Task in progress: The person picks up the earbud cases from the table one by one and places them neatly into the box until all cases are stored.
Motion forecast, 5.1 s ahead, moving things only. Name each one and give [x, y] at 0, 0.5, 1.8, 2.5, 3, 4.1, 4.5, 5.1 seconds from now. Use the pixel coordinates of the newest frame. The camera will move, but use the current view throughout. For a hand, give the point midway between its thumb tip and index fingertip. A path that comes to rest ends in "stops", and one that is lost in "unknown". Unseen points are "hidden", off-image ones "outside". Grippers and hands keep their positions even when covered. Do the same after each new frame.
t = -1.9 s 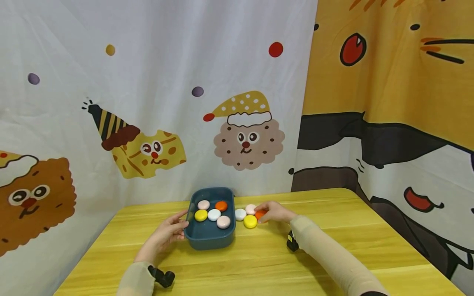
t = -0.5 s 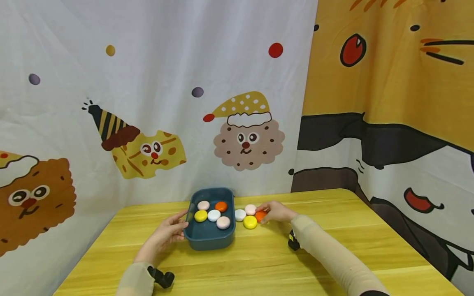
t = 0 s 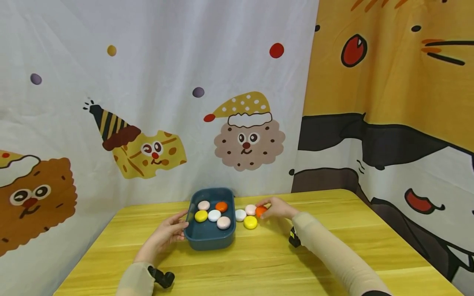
orange earbud case: [261, 212] [260, 204] [256, 192] [255, 186] [249, 190] [234, 195] [228, 197] [221, 199]
right hand: [259, 214] [258, 207] [255, 194] [253, 188] [247, 191] [230, 197] [225, 198] [217, 201]

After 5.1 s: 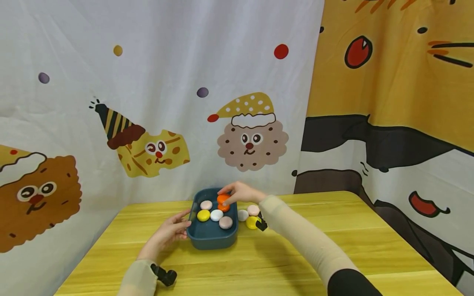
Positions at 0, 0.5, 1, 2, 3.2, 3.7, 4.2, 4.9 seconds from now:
orange earbud case: [224, 199] [217, 201] [212, 204] [207, 209] [197, 222] stops
right hand: [220, 201] [213, 204] [208, 206] [204, 211] [226, 201] [245, 202] [252, 213] [250, 221]

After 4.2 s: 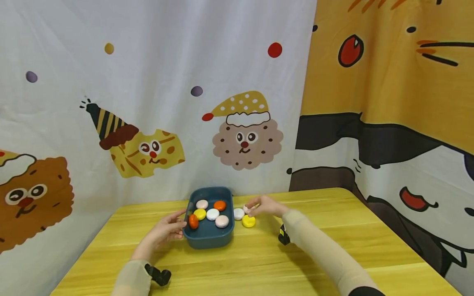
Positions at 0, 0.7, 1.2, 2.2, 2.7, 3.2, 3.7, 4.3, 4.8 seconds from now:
yellow earbud case: [249, 221] [249, 221] [249, 220] [249, 206] [249, 196] [248, 196] [243, 196] [238, 194] [229, 194]
right hand: [248, 212] [246, 220] [246, 222] [248, 207] [247, 198] [246, 198] [242, 198] [237, 195] [227, 195]

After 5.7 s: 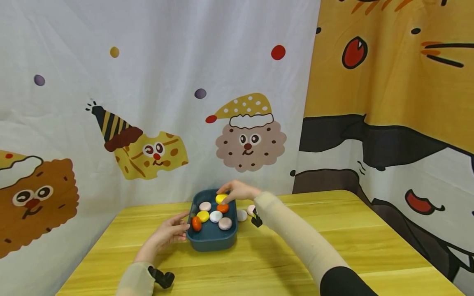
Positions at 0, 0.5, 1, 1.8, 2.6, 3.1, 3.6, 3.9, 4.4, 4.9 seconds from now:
yellow earbud case: [221, 199] [219, 201] [215, 203] [212, 208] [208, 225] stops
right hand: [219, 200] [216, 202] [213, 204] [209, 211] [223, 203] [241, 201] [248, 205] [250, 208] [251, 210] [251, 212]

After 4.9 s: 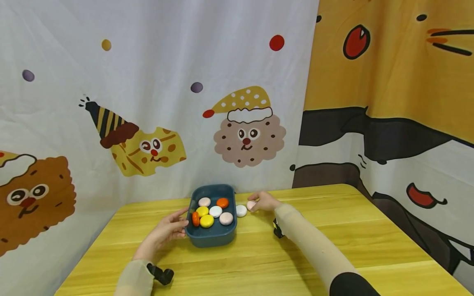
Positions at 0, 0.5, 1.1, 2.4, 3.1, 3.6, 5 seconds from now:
pink earbud case: [253, 206] [251, 198] [252, 188] [256, 186] [246, 188] [238, 191] [218, 203]
right hand: [250, 207] [250, 200] [251, 189] [254, 186] [245, 188] [237, 192] [216, 206]

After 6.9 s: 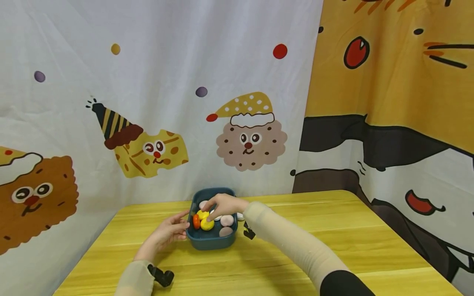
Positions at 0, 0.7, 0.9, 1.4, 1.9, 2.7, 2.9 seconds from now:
right hand: [205, 218] [226, 201] [233, 199] [242, 207] [239, 213] [241, 217] [243, 216]

